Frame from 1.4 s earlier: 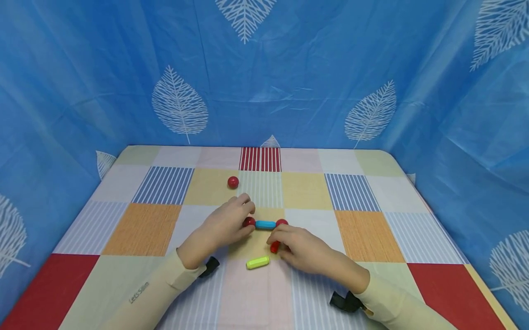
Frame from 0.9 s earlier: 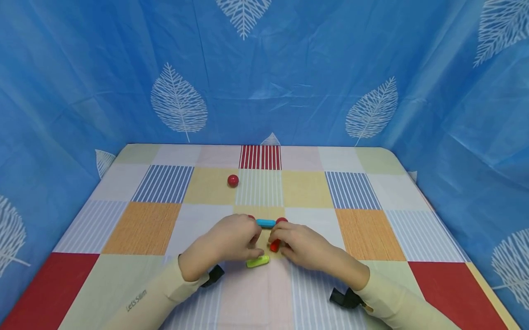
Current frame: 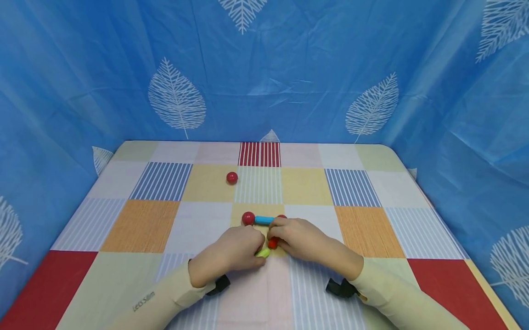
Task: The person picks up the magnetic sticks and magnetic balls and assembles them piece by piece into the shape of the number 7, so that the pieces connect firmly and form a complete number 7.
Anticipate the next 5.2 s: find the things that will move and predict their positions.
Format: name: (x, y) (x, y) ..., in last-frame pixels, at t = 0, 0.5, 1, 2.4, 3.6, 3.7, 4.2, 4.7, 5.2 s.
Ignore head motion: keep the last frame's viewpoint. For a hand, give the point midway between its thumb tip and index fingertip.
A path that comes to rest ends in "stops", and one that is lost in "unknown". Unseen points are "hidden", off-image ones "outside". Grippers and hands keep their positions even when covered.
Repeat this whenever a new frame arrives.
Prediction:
left hand: (260, 259) (265, 259) (265, 257) (255, 246) (258, 256) (259, 255) (267, 254) (262, 243) (248, 197)

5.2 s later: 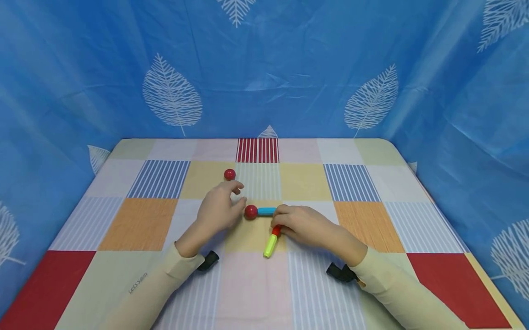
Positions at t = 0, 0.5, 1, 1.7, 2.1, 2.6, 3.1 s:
red magnetic ball: (230, 174) (230, 174) (227, 178) (230, 199) (234, 222) (251, 248) (256, 255)
left hand: (245, 194) (234, 171) (230, 177) (235, 199) (237, 224) (255, 250) (259, 258)
right hand: (278, 233) (278, 232) (277, 234) (275, 243) (273, 247) (271, 247) (272, 237)

